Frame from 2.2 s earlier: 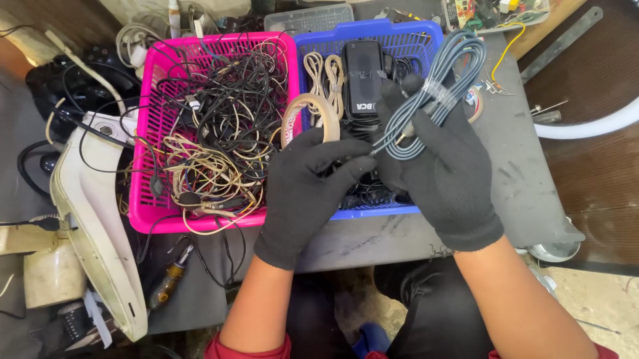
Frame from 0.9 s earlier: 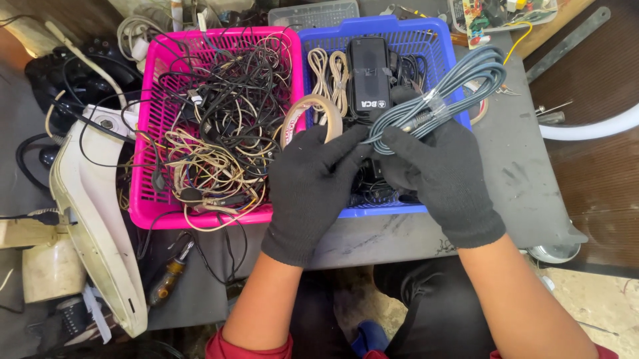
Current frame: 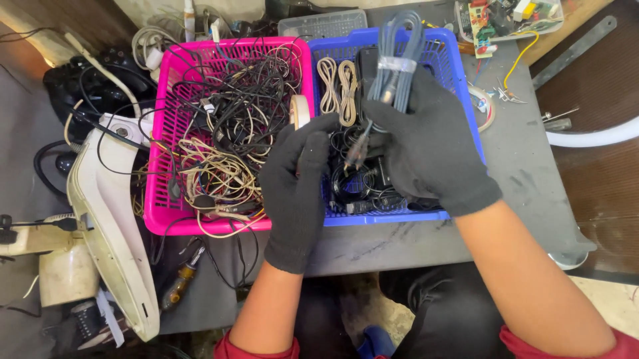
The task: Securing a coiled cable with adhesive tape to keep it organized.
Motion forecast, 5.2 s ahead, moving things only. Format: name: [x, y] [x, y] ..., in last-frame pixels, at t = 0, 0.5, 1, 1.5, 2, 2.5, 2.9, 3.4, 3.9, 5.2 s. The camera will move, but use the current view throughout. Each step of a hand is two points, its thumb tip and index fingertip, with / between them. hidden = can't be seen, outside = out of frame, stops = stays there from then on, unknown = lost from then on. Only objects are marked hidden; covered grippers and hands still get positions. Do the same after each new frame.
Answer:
coiled blue-grey cable: [393, 70] [328, 72] [330, 70] [323, 54] [332, 84] stops
roll of clear adhesive tape: [301, 115] [294, 113] [293, 112] [295, 111] [293, 113] [296, 123] [304, 134] [322, 142] [318, 135] [321, 131]
left hand: [317, 137]/[334, 120] [315, 137]/[330, 121] [311, 137]/[330, 121] [309, 136]/[328, 121] [307, 135]/[327, 120] [282, 137]/[284, 88] [272, 155]/[271, 89] [290, 172]/[308, 93] [318, 172]/[337, 104] [344, 149]/[350, 115]
right hand: [361, 100]/[366, 71] [320, 104]/[327, 88] [329, 101]/[341, 102] [320, 121]/[310, 69] [318, 129]/[304, 80] [330, 133]/[313, 89] [344, 88]/[327, 72] [344, 149]/[339, 132] [350, 144]/[346, 137] [359, 142]/[352, 133]

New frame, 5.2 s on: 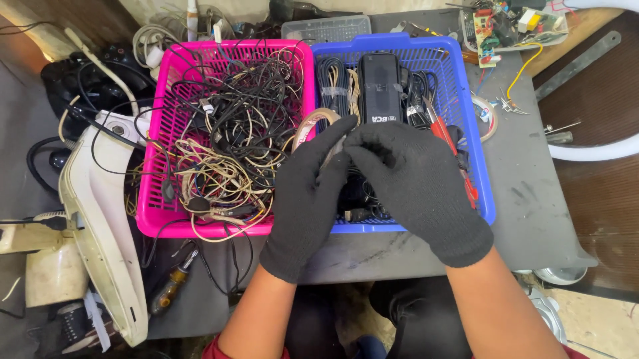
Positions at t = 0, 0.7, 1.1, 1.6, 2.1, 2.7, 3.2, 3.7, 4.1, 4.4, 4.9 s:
left hand: [341, 155]/[349, 120] [353, 156]/[359, 126] [359, 155]/[366, 134] [355, 155]/[362, 136] [355, 156]/[362, 142] [355, 169]/[334, 103] [360, 167]/[342, 105] [351, 162]/[344, 116] [355, 160]/[348, 118] [352, 158]/[345, 114] [353, 156]/[357, 130]
right hand: [357, 149]/[351, 139] [365, 143]/[360, 142] [373, 150]/[368, 151] [378, 150]/[364, 146] [433, 125]/[416, 123] [403, 155]/[393, 128] [364, 148]/[362, 144] [365, 153]/[363, 157] [365, 145]/[369, 146] [367, 153]/[367, 152] [368, 153]/[368, 151]

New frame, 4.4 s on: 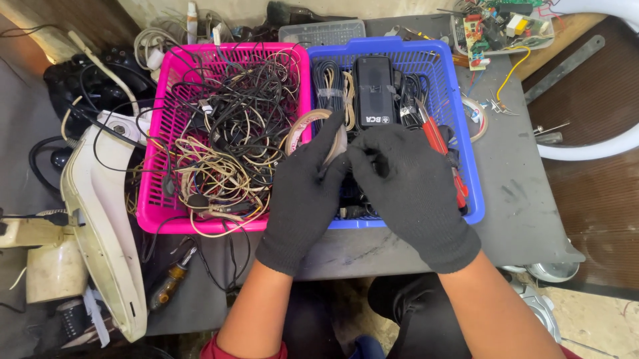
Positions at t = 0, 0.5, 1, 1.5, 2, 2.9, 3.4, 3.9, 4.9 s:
red-handled cutter: [440, 152] [440, 152] [440, 152] [440, 152] [434, 135] [425, 111] [496, 117] [500, 141] hidden
black cloth: [405, 170] [405, 170] [405, 170] [405, 170] [405, 170] [406, 167] [443, 151] [457, 171] [472, 170]
left hand: [346, 155]/[340, 113] [347, 153]/[351, 128] [340, 148]/[347, 139] [340, 149]/[345, 144] [338, 149]/[343, 143] [340, 149]/[326, 103] [339, 149]/[327, 106] [339, 148]/[325, 104] [341, 149]/[321, 104]
right hand: [360, 150]/[360, 149] [362, 151]/[361, 148] [361, 149]/[361, 146] [371, 139]/[361, 135] [421, 121]/[416, 90] [405, 184]/[422, 117] [475, 139]/[515, 76] [496, 174]/[507, 137] [484, 161]/[482, 156]

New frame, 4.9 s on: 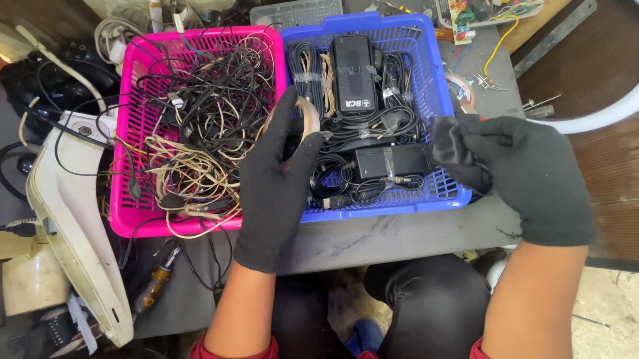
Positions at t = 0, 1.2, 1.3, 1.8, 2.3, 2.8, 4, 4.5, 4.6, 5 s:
roll of clear adhesive tape: [297, 122] [293, 133] [293, 134] [295, 137] [339, 110] [396, 134] [364, 136] stops
black cloth: [458, 153] [469, 162] stops
dark grey USB cable: hidden hidden hidden hidden hidden hidden [334, 96] [370, 97] stops
left hand: [317, 138]/[293, 91] [319, 151]/[292, 90] [317, 152]/[295, 90] [314, 165]/[304, 99] [326, 161]/[323, 107] [208, 137]/[183, 99] [275, 150]/[274, 126] [301, 146]/[300, 100] [331, 171]/[298, 100] [274, 130]/[275, 108]
right hand: [471, 142]/[470, 137] [512, 104]/[508, 84] [487, 107]/[484, 83] [322, 164]/[308, 147] [351, 135]/[350, 128] [376, 144]/[398, 164] [344, 114]/[329, 115] [396, 91]/[373, 93] [399, 91]/[376, 92] [401, 88]/[377, 88]

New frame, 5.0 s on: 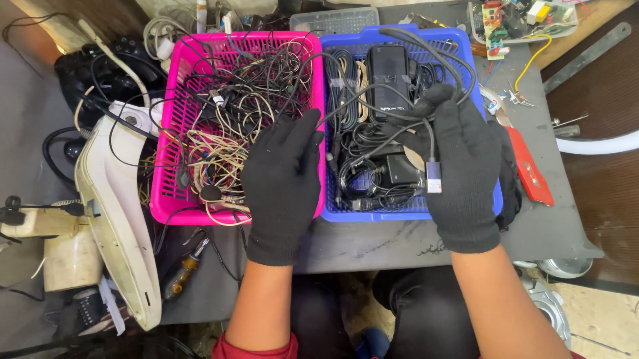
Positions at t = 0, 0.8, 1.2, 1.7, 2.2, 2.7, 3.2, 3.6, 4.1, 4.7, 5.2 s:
dark grey USB cable: [414, 108] [428, 119] [449, 112] [445, 119] [342, 123] [344, 152] [358, 150] [354, 143] [337, 164] [352, 159] [339, 155]
left hand: [315, 134]/[318, 113] [297, 126]/[302, 121] [248, 126]/[252, 125] [390, 159]/[372, 125] [317, 136]/[326, 131] [313, 128]/[326, 133] [330, 129]/[339, 141] [319, 127]/[325, 153] [302, 129]/[318, 130] [335, 140]/[350, 136] [308, 126]/[342, 136]
right hand: [446, 101]/[420, 99] [482, 114]/[462, 97] [488, 113]/[476, 90] [455, 113]/[444, 93] [347, 149]/[336, 128] [366, 147]/[368, 119] [397, 120]/[387, 123] [400, 128]/[384, 134] [342, 195]/[349, 196] [355, 147]/[365, 142] [353, 145]/[359, 141]

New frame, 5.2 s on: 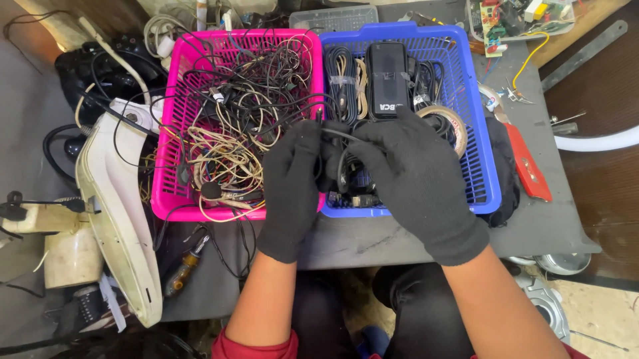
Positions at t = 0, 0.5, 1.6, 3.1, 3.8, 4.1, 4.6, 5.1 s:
dark grey USB cable: [341, 152] [333, 160] [336, 157] [328, 149] [383, 157] [381, 164] [373, 163] [354, 139]
left hand: [311, 123]/[345, 133] [314, 127]/[334, 148] [341, 146]/[362, 152] [315, 145]/[338, 145] [367, 149]/[360, 112] [377, 159]/[375, 138] [364, 161]/[362, 181] [343, 136]/[359, 149]
right hand: [356, 142]/[361, 138] [341, 155]/[358, 166] [337, 168]/[344, 146] [356, 139]/[343, 161] [392, 137]/[388, 127] [388, 144]/[387, 134] [377, 143]/[385, 122] [363, 139]/[350, 124]

